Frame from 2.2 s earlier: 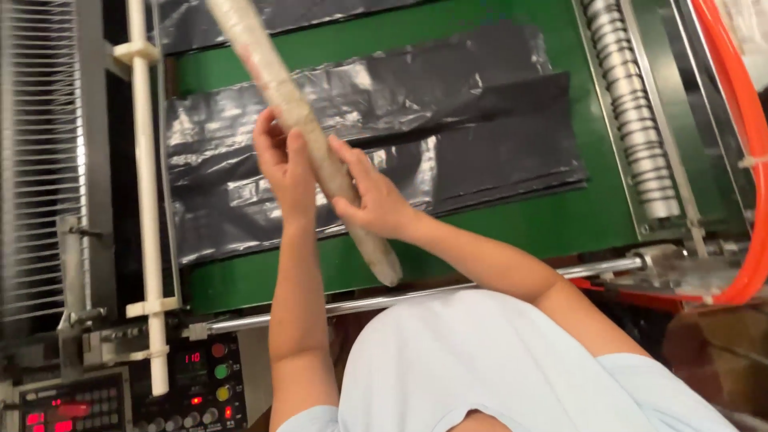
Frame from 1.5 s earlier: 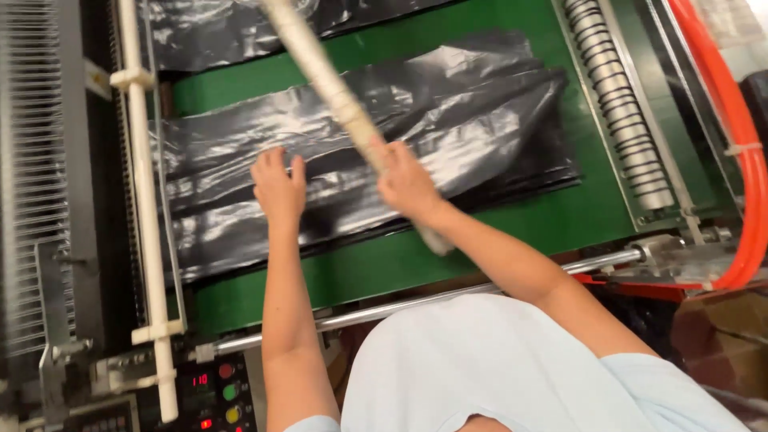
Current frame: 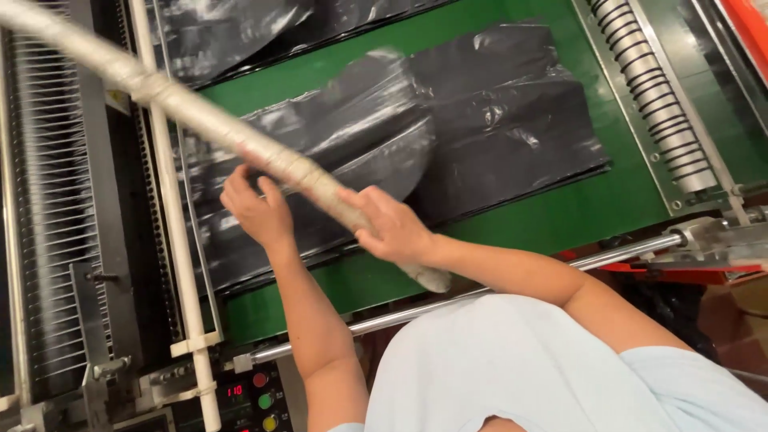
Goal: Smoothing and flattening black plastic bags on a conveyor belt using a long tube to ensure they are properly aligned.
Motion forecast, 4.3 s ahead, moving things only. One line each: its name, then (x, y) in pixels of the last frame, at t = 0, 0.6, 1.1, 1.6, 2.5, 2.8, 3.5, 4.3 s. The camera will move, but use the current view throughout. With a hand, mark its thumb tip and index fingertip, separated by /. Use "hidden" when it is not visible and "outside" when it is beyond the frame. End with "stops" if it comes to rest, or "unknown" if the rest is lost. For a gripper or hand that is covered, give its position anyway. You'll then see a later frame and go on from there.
long whitish wrapped tube: (228, 134) (477, 55) (282, 99) (247, 134) (443, 46) (280, 108) (363, 94) (325, 97)
left hand: (264, 183)/(248, 168) (379, 193)/(359, 169) (279, 171)/(263, 159) (266, 174)/(253, 165) (349, 175)/(323, 152) (270, 174)/(252, 155) (311, 164)/(282, 154) (371, 167)/(341, 140)
right hand: (356, 234)/(341, 195) (489, 153)/(499, 117) (384, 219)/(375, 178) (355, 232)/(336, 196) (456, 144)/(464, 107) (374, 214)/(364, 172) (412, 186)/(412, 155) (389, 217)/(387, 179)

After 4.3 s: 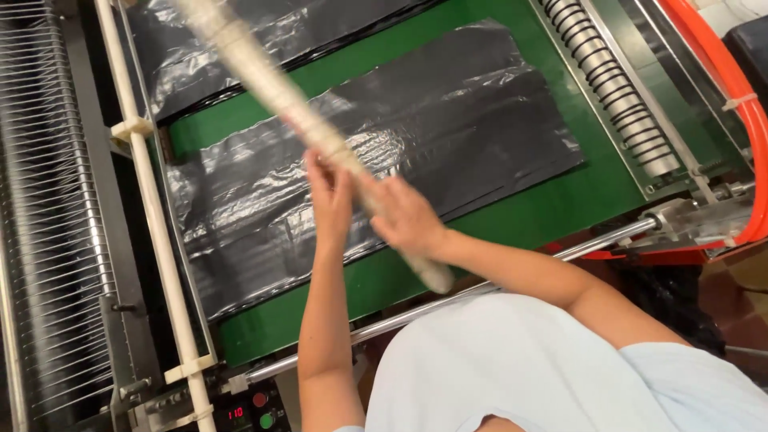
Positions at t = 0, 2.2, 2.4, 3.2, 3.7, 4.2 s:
long whitish wrapped tube: (294, 110) hidden hidden (467, 67) (373, 112) (282, 155)
right hand: (369, 220)/(362, 184) outside outside outside outside outside

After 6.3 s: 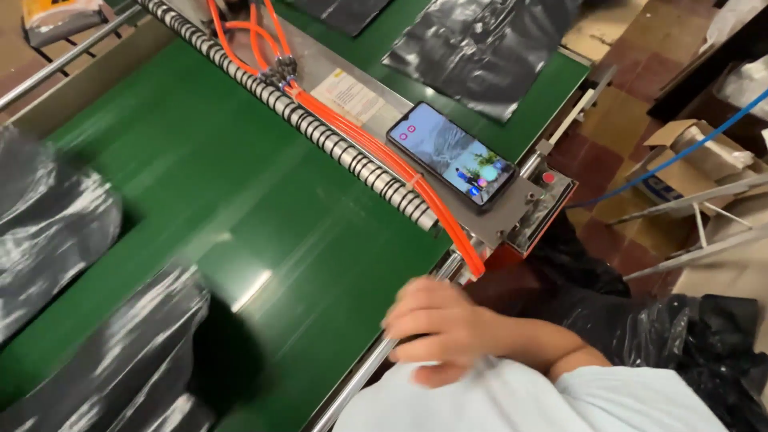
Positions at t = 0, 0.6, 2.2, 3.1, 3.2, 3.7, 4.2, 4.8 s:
long whitish wrapped tube: hidden (257, 219) outside (185, 236) (157, 268) outside (167, 255) (247, 216)
left hand: (81, 397)/(61, 405) (287, 248)/(267, 240) outside (231, 263)/(198, 247) (202, 295)/(161, 279) outside (162, 386)/(134, 380) (188, 371)/(163, 360)
right hand: (419, 379)/(392, 357) (332, 350)/(330, 347) (296, 364)/(281, 354) (259, 332)/(258, 274) (246, 358)/(227, 299) outside (234, 306)/(218, 276) (276, 255)/(276, 224)

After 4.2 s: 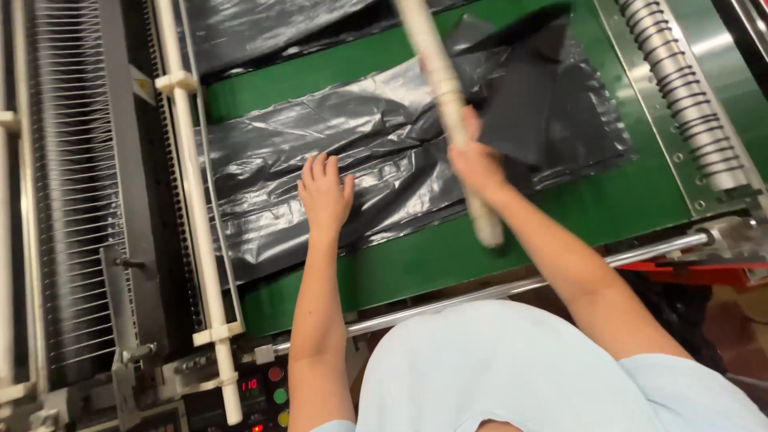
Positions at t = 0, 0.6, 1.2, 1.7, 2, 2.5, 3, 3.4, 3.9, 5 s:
long whitish wrapped tube: (434, 62) (514, 70) (218, 129) (425, 51) (527, 38) (334, 59) (227, 111) (453, 57) (493, 61) (395, 62)
left hand: (350, 180)/(335, 160) (383, 181)/(367, 158) (277, 172)/(272, 176) (346, 181)/(329, 160) (380, 188)/(363, 165) (311, 160)/(294, 149) (267, 168)/(256, 153) (351, 177)/(331, 159) (375, 192)/(356, 168) (328, 173)/(305, 155)
right hand: (451, 149)/(461, 111) (511, 126)/(533, 95) (328, 233)/(316, 185) (448, 145)/(456, 108) (517, 117)/(536, 81) (394, 185)/(396, 138) (323, 218)/(314, 177) (470, 139)/(478, 104) (499, 127)/(512, 93) (442, 159)/(451, 133)

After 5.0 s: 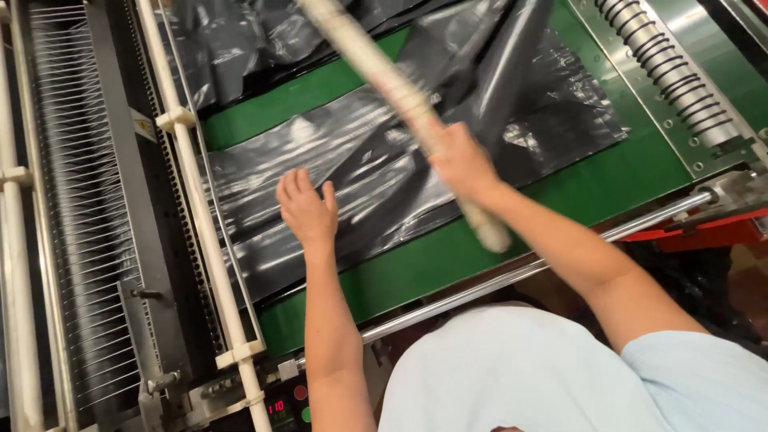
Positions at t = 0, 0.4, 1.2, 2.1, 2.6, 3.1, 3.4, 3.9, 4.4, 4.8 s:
long whitish wrapped tube: (378, 72) (453, 46) (395, 59) (467, 37) (466, 28) (280, 124) (440, 48) (477, 48) (376, 78) (265, 132)
left hand: (328, 186)/(304, 172) (371, 195)/(349, 175) (337, 173)/(319, 160) (382, 205)/(355, 179) (374, 195)/(350, 171) (308, 185)/(294, 172) (354, 192)/(328, 174) (386, 209)/(363, 182) (311, 180)/(295, 163) (292, 193)/(273, 176)
right hand: (436, 158)/(441, 131) (478, 136)/(480, 99) (428, 160)/(430, 120) (482, 120)/(490, 85) (472, 110)/(479, 71) (368, 200)/(355, 167) (465, 124)/(471, 92) (491, 114)/(501, 78) (417, 150)/(412, 112) (362, 210)/(353, 182)

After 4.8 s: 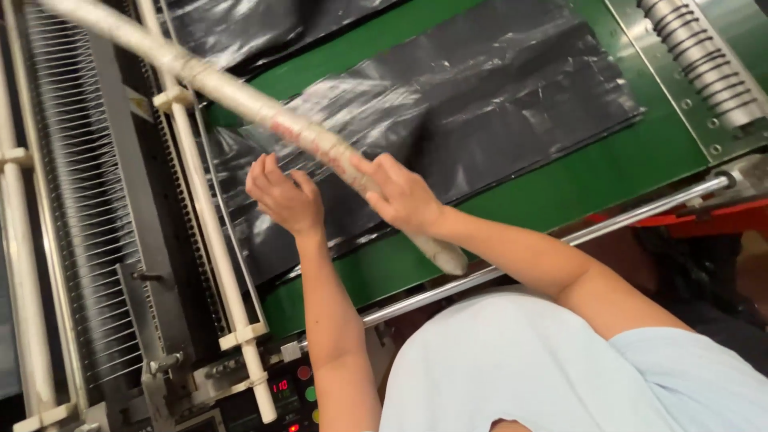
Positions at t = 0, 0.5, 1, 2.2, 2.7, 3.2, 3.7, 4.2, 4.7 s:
long whitish wrapped tube: (262, 110) (494, 38) (475, 39) (513, 25) (425, 47) (236, 134) (346, 58) (384, 28) (356, 54)
left hand: (292, 175)/(272, 157) (382, 182)/(354, 158) (364, 169)/(341, 149) (372, 181)/(347, 161) (344, 161)/(321, 144) (288, 177)/(261, 159) (321, 165)/(305, 146) (328, 164)/(316, 149) (324, 167)/(315, 151)
right hand: (364, 192)/(354, 163) (507, 100)/(510, 64) (479, 82)/(485, 42) (518, 88)/(527, 54) (450, 116)/(452, 72) (354, 212)/(336, 177) (416, 166)/(414, 128) (436, 154)/(435, 117) (425, 167)/(423, 131)

